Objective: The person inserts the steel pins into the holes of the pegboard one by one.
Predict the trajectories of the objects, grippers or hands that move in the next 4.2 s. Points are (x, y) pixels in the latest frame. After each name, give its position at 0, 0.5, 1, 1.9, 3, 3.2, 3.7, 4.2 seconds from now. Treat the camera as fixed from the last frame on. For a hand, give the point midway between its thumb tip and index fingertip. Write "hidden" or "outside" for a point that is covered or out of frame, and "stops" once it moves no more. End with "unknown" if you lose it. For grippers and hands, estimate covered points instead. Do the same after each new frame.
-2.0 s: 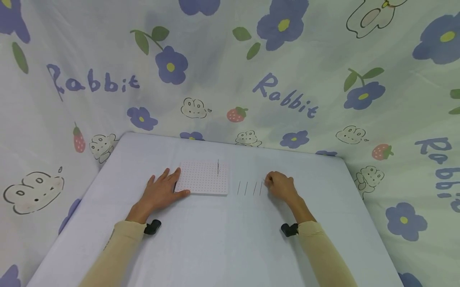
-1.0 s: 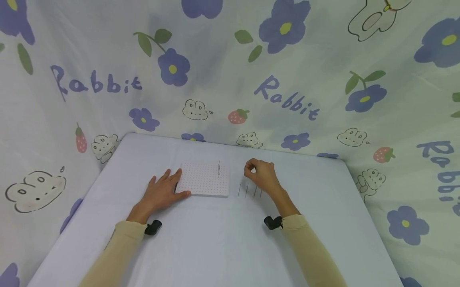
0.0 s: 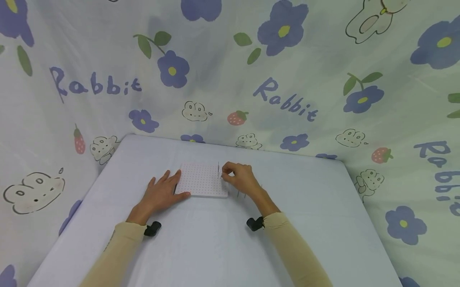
right hand: (215, 175) (212, 176) (211, 177) (213, 178) (242, 176) (247, 179) (254, 186) (254, 191)

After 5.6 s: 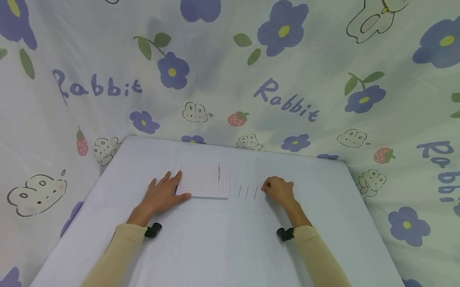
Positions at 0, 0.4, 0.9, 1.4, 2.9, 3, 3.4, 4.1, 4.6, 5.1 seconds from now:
thin steel pin: (262, 190) (263, 189) (262, 189) (261, 185) (233, 176) (231, 177) (225, 179) (220, 182) stops
right hand: (257, 190) (257, 190) (256, 190) (256, 186) (225, 173) (223, 173) (217, 176) (212, 181) stops

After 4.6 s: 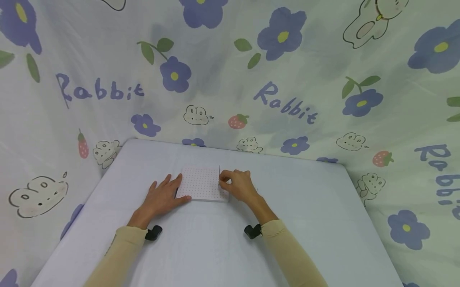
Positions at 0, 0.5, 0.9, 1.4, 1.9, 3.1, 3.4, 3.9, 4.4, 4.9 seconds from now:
right hand: (212, 183) (211, 184) (211, 185) (212, 184) (225, 175) (249, 186) (250, 189) (251, 195) stops

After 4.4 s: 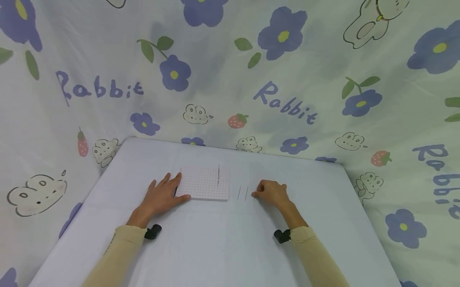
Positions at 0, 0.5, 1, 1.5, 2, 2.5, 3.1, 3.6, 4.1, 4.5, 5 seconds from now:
thin steel pin: (254, 194) (255, 191) (255, 190) (254, 190) (254, 191) (251, 189) (238, 182) (227, 181) (222, 183) stops
right hand: (249, 195) (250, 193) (251, 194) (251, 194) (252, 195) (249, 187) (233, 180) (220, 179) (215, 182) stops

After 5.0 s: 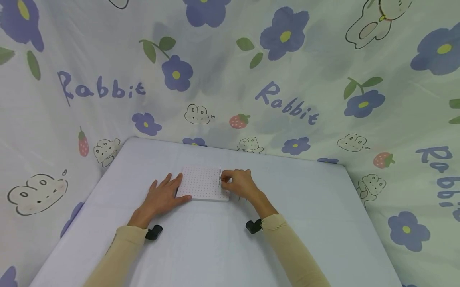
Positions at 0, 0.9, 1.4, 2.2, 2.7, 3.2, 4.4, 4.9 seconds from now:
right hand: (214, 185) (215, 185) (225, 177) (243, 177) (243, 187) (241, 194) stops

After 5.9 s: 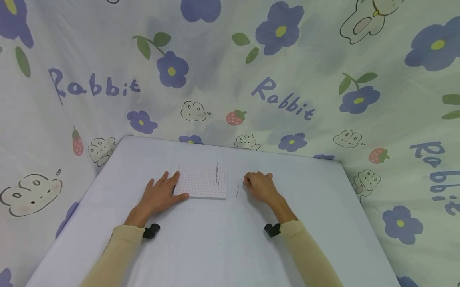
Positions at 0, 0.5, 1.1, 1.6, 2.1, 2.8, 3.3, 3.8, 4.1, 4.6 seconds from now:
thin steel pin: (243, 186) (234, 180) (227, 180) (223, 181) stops
right hand: (237, 184) (228, 177) (219, 175) (216, 179) (216, 180) (215, 183) (220, 179) (229, 188) (230, 190) (231, 192)

